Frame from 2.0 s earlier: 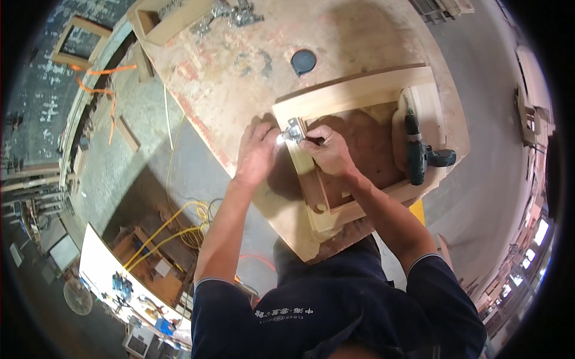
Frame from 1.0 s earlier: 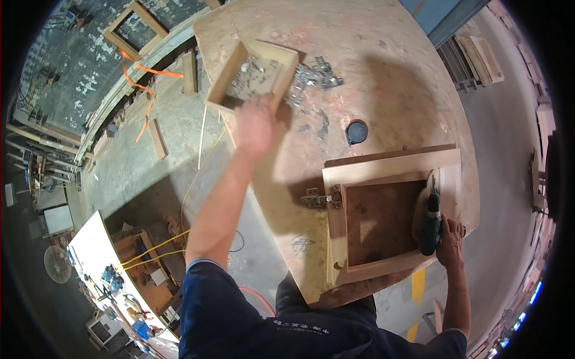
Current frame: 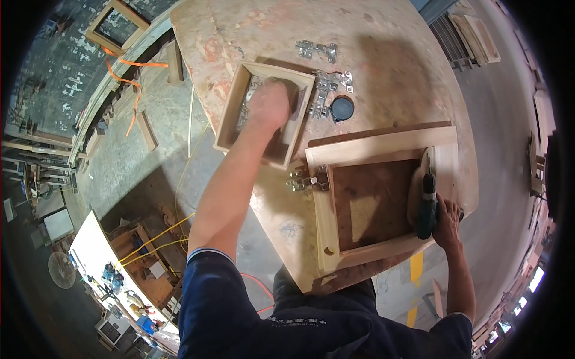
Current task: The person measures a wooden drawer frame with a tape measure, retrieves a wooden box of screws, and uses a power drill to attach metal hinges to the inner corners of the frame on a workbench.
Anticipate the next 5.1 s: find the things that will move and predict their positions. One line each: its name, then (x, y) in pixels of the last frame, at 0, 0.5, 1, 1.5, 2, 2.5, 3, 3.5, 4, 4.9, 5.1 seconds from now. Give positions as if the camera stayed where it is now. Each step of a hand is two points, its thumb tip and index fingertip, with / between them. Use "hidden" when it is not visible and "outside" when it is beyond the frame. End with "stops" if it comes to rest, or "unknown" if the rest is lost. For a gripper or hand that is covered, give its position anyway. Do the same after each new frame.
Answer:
teal cordless drill: (427, 208) (437, 227) (405, 274) (402, 273) (405, 229) (387, 204) (382, 199) (378, 198) (376, 198) (356, 177) (352, 180)
metal hinge: (308, 180) (308, 180) (308, 180) (308, 180) (308, 180) (318, 177) (320, 177) stops
small screw: hidden hidden (338, 226) (345, 230) (343, 191) (326, 175) (323, 172) (322, 173) (320, 173) hidden hidden
left hand: (277, 100)/(277, 94) (309, 195)/(313, 196) (322, 223)/(326, 217) (334, 227)/(338, 223) (304, 195)/(300, 183) (305, 181)/(311, 167) (305, 184)/(311, 168) stops
right hand: (438, 220)/(440, 193) (430, 241)/(433, 224) (397, 287)/(406, 254) (392, 285)/(403, 265) (400, 243)/(408, 231) (390, 219)/(397, 199) (387, 214)/(391, 194) (387, 212)/(389, 190) (388, 211)/(388, 189) (378, 193)/(360, 157) (375, 196)/(357, 161)

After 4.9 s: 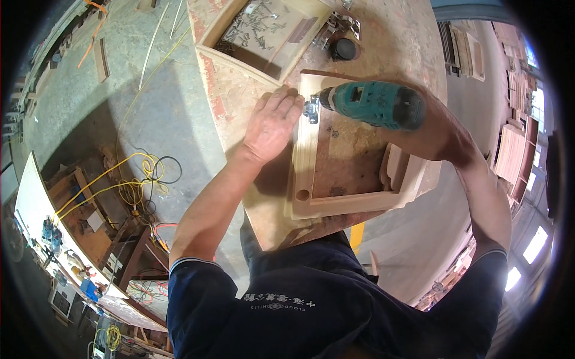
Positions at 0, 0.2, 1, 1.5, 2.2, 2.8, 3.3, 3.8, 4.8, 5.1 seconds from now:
teal cordless drill: (376, 104) (374, 105) (368, 110) (371, 101) (401, 160) (393, 189) (382, 204) (380, 191) (377, 159) (375, 154)
metal hinge: (309, 109) (310, 109) (309, 109) (308, 109) (295, 108) stops
small screw: hidden hidden hidden hidden hidden (322, 142) (318, 158) (320, 139) (315, 121) (315, 120)
left hand: (290, 118)/(298, 98) (290, 118)/(298, 99) (292, 116)/(299, 99) (289, 116)/(298, 99) (280, 21)/(276, 20) (306, 129)/(313, 133) (307, 150)/(312, 151) (309, 134)/(316, 135) (314, 123)/(323, 121) (313, 123)/(320, 123)
right hand: (388, 129)/(375, 89) (387, 131)/(373, 91) (385, 130)/(365, 89) (389, 115)/(363, 79) (398, 180)/(399, 150) (383, 209)/(387, 183) (373, 223)/(379, 189) (373, 207)/(379, 174) (379, 179)/(373, 139) (378, 177)/(370, 133)

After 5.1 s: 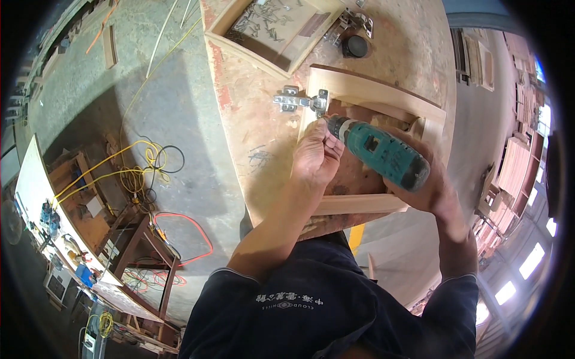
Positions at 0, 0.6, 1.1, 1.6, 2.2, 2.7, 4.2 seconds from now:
teal cordless drill: (383, 153) (377, 140) (377, 135) (369, 140) (378, 134) (401, 181) (369, 224)
metal hinge: (336, 31) (336, 31) (336, 31) (336, 31) (336, 31) (341, 26) (299, 186)
left hand: (320, 119)/(327, 119) (325, 119)/(328, 122) (325, 119)/(330, 119) (329, 119)/(335, 115) (326, 124)/(334, 120) (339, 50)/(336, 36) (274, 191)/(282, 185)
right hand: (384, 177)/(378, 131) (387, 163)/(366, 118) (391, 161)/(371, 115) (382, 153)/(358, 112) (396, 145)/(373, 105) (398, 200)/(399, 182) (360, 238)/(364, 226)

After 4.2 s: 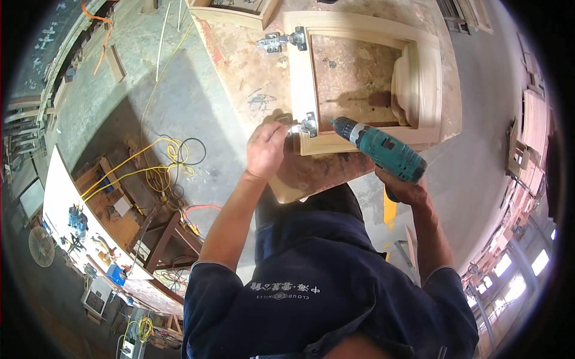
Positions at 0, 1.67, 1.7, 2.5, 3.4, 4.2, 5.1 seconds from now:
teal cordless drill: (385, 153) (405, 141) (405, 140) (406, 166) (395, 166) (389, 175) (368, 152)
small screw: hidden (295, 81) (295, 81) (318, 132) (332, 125) (337, 136) (316, 120)
left hand: (280, 137)/(286, 128) (280, 49)/(284, 48) (285, 66)/(289, 64) (316, 135)/(322, 123) (296, 129)/(291, 123) (292, 126)/(287, 120) (298, 126)/(293, 119)
right hand: (378, 170)/(379, 156) (392, 165)/(394, 147) (392, 166)/(394, 147) (395, 189)/(391, 178) (387, 186)/(386, 173) (384, 191)/(385, 167) (368, 166)/(365, 137)

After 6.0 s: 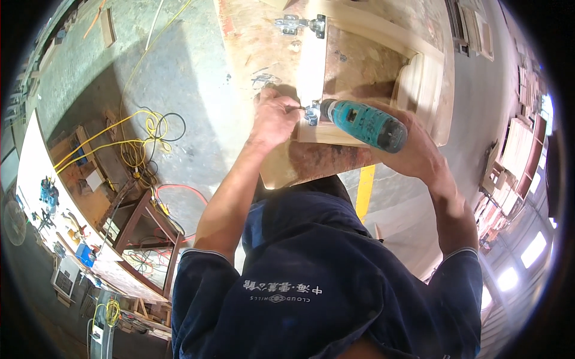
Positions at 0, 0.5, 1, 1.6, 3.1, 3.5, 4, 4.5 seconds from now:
teal cordless drill: (366, 125) (360, 128) (351, 132) (389, 104) (393, 158) (384, 163) (371, 188) (358, 181)
metal hinge: (310, 113) (311, 113) (311, 114) (307, 111) (296, 110) stops
small screw: hidden hidden hidden hidden hidden (318, 106) (315, 127) (315, 127)
left hand: (298, 113)/(298, 108) (303, 115)/(300, 108) (303, 115)/(298, 110) (296, 112)/(292, 105) (301, 54)/(305, 56) (299, 98)/(304, 95) (308, 120)/(315, 124) (312, 126)/(319, 125)
right hand: (367, 152)/(357, 106) (365, 146)/(354, 107) (359, 147)/(347, 105) (393, 130)/(383, 95) (386, 177)/(384, 169) (373, 180)/(368, 173) (368, 203)/(372, 167) (357, 194)/(362, 162)

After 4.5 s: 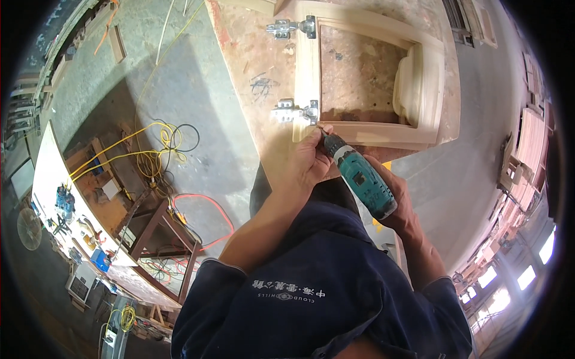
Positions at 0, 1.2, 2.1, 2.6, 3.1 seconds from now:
teal cordless drill: (361, 178) (349, 155) (337, 154) (360, 147) (425, 163)
left hand: (315, 126)/(322, 125) (319, 127)/(322, 125) (325, 129)/(324, 124) (332, 140)/(332, 136) (340, 144)/(334, 129)
right hand: (361, 192)/(364, 158) (356, 171)/(349, 134) (348, 161)/(333, 121) (375, 155)/(355, 115) (418, 181)/(423, 158)

